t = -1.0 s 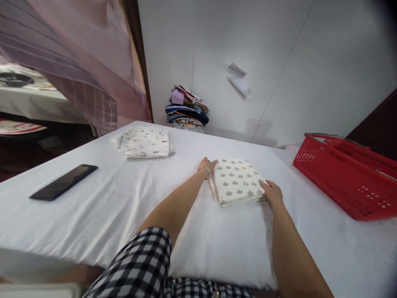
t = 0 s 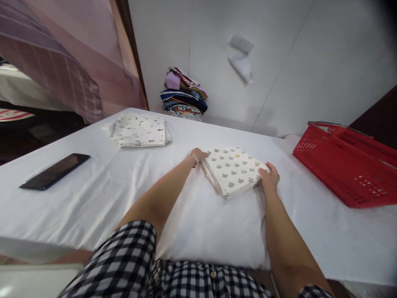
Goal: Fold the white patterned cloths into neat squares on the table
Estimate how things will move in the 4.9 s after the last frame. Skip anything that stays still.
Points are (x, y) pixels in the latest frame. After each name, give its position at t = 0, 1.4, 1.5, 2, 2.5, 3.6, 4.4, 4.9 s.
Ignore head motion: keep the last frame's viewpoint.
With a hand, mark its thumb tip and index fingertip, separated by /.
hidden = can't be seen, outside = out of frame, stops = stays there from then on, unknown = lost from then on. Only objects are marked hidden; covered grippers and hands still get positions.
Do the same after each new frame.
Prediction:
white cloth with gray motifs: (233, 171) (235, 173) (235, 172) (230, 172) (222, 175) (225, 173) (223, 178) (219, 177)
left hand: (208, 156)/(202, 152) (206, 164)/(200, 155) (207, 164)/(201, 156) (207, 154)/(201, 151) (195, 168)/(192, 165) (197, 168)/(190, 171) (207, 160)/(200, 158) (204, 156)/(196, 154)

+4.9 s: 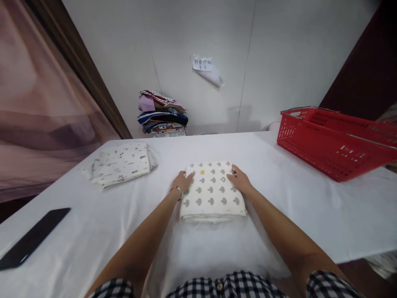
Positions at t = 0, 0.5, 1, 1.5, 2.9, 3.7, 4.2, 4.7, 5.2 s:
white cloth with gray motifs: (212, 190) (213, 191) (211, 192) (210, 191) (213, 193) (208, 182) (203, 179) stops
left hand: (193, 173)/(185, 172) (203, 172)/(197, 165) (205, 183)/(198, 171) (196, 189)/(192, 180) (191, 194)/(183, 189) (186, 168)/(177, 164) (183, 184)/(174, 182) (182, 193)/(172, 186) (191, 197)/(187, 186)
right hand: (229, 175)/(233, 165) (217, 171)/(221, 162) (216, 186)/(218, 174) (225, 192)/(225, 180) (235, 190)/(235, 180) (225, 161)/(231, 153) (224, 179)/(229, 168) (226, 188)/(226, 176) (215, 201)/(213, 188)

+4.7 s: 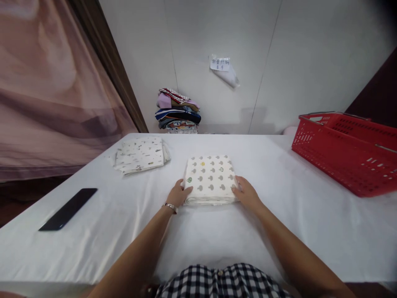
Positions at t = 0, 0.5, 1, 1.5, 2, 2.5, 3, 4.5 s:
left hand: (191, 187)/(183, 180) (199, 192)/(196, 182) (207, 182)/(200, 172) (207, 165)/(201, 158) (206, 166)/(201, 159) (195, 183)/(189, 174) (192, 186)/(187, 184) (195, 189)/(190, 178)
right hand: (234, 188)/(234, 176) (222, 199)/(221, 186) (215, 174)/(218, 164) (212, 163)/(216, 156) (214, 162)/(218, 157) (230, 191)/(232, 178) (236, 187)/(239, 177) (232, 189)/(232, 175)

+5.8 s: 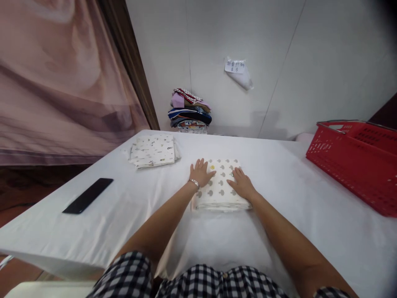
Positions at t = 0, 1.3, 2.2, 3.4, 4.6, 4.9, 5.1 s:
left hand: (215, 173)/(207, 164) (197, 195)/(195, 190) (200, 208)/(201, 204) (208, 208)/(207, 204) (203, 183)/(197, 181) (203, 182)/(202, 186) (204, 181)/(202, 184)
right hand: (229, 180)/(232, 171) (246, 193)/(246, 183) (232, 204)/(227, 204) (231, 203)/(230, 207) (239, 179)/(247, 175) (238, 178)/(239, 182) (238, 178)/(242, 175)

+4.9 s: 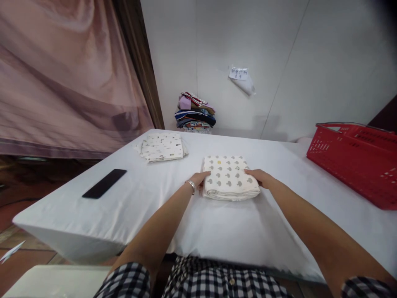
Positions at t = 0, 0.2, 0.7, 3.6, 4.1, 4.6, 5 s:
white cloth with gray motifs: (229, 177) (230, 177) (244, 173) hidden hidden hidden hidden
white cloth with small assorted prints: (163, 147) (163, 147) (163, 147) (163, 147) (164, 147) (165, 147) (228, 172)
left hand: (212, 173)/(210, 177) (212, 172)/(209, 176) (245, 170)/(236, 166) (228, 178)/(229, 178) (170, 162)/(171, 153) (177, 145)/(175, 141) (249, 192)/(248, 186)
right hand: (243, 171)/(244, 176) (243, 171)/(246, 169) (249, 170)/(245, 157) (270, 212)/(265, 212) unknown

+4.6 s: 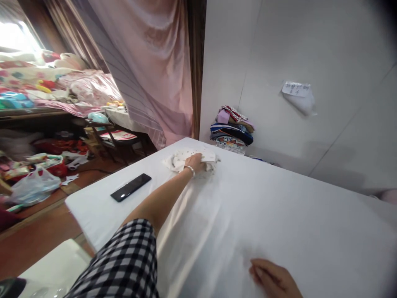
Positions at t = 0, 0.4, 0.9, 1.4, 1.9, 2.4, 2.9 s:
white cloth with small assorted prints: (192, 161) (262, 228) (258, 190) (241, 222) (286, 232) (269, 220) (260, 217)
left hand: (204, 163)/(203, 159) (296, 292)/(294, 271) (242, 160)/(237, 165) (207, 199)/(207, 199) (221, 183)/(216, 184) (219, 176)/(214, 177) unknown
right hand: (264, 269)/(260, 259) (311, 244)/(280, 235) (304, 242)/(295, 228) (293, 249)/(284, 233) outside (389, 252)/(384, 233) (324, 247)/(331, 232)

